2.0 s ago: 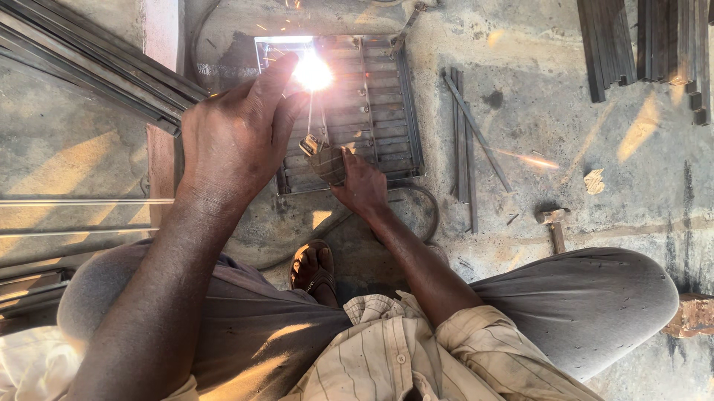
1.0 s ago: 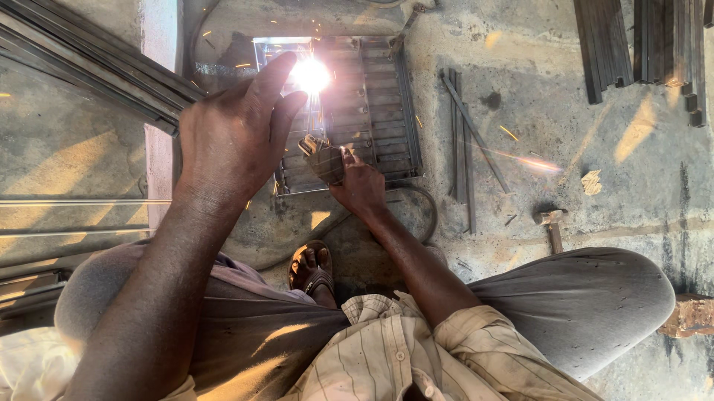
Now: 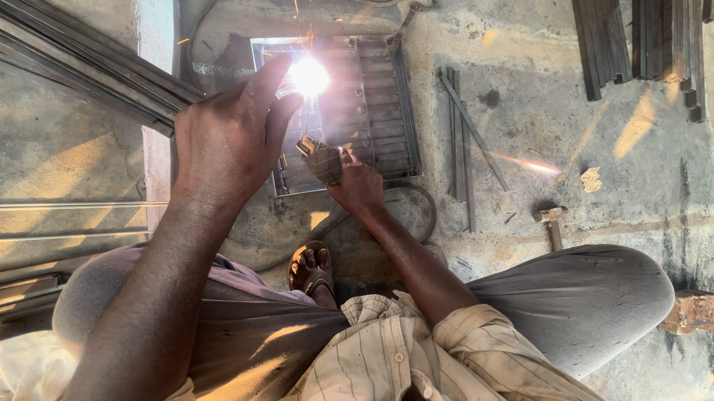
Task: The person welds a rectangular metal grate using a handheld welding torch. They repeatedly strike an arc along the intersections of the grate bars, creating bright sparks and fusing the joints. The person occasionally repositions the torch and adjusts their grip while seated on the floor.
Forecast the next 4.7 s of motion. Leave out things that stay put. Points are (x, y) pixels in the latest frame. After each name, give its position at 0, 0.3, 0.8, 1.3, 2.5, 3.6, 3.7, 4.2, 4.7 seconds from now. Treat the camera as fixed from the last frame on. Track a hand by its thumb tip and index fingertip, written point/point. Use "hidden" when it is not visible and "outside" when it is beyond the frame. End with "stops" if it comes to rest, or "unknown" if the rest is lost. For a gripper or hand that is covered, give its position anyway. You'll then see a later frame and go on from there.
cloth-wrapped welding electrode holder: (325, 165) (325, 164) (325, 164) (325, 163) (357, 136) stops
left hand: (297, 100)/(280, 50) (297, 100)/(281, 52) (296, 101)/(282, 52) (297, 101)/(280, 52) (279, 117)/(265, 85) (275, 119)/(264, 87) stops
right hand: (329, 183)/(344, 150) (329, 184)/(343, 149) (329, 183)/(345, 148) (329, 181)/(344, 148) (357, 133)/(357, 126) stops

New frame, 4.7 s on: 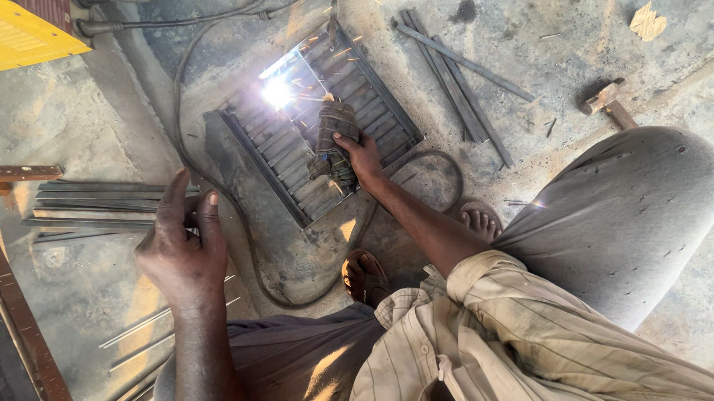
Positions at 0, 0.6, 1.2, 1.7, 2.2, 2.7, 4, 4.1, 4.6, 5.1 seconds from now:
left hand: (212, 193)/(181, 178) (214, 193)/(182, 177) (214, 192)/(183, 178) (209, 190)/(189, 181) (204, 187)/(172, 170) (204, 187)/(167, 170) (204, 185)/(168, 164) stops
right hand: (334, 132)/(334, 127) (335, 132)/(334, 129) (333, 130)/(332, 126) (333, 123)/(331, 116) (331, 145)/(335, 103) (339, 148)/(332, 108) stops

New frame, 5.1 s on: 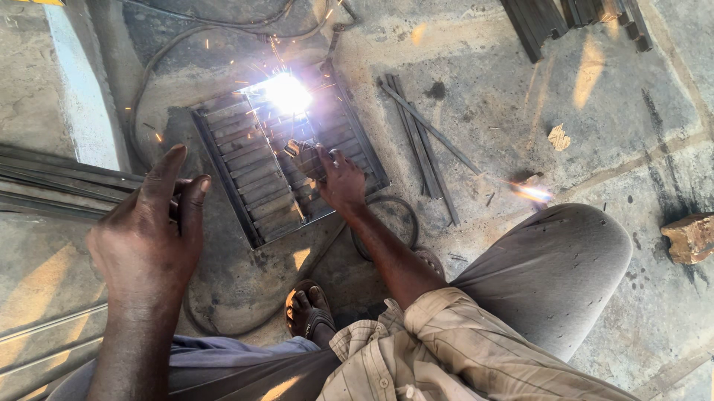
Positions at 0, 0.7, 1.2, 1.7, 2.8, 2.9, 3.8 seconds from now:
cloth-wrapped welding electrode holder: (311, 162) (310, 160) (308, 160) (307, 159) (334, 132) (374, 119) (493, 170)
left hand: (204, 183)/(174, 153) (204, 183)/(172, 152) (199, 185)/(167, 153) (197, 186)/(165, 156) (190, 175)/(156, 145) (188, 173)/(154, 141) (232, 199)/(206, 149)
right hand: (317, 182)/(319, 143) (316, 181)/(319, 142) (315, 180)/(317, 142) (315, 180)/(316, 143) (327, 147)/(354, 110) (370, 136)/(398, 103) (484, 169)/(514, 146)

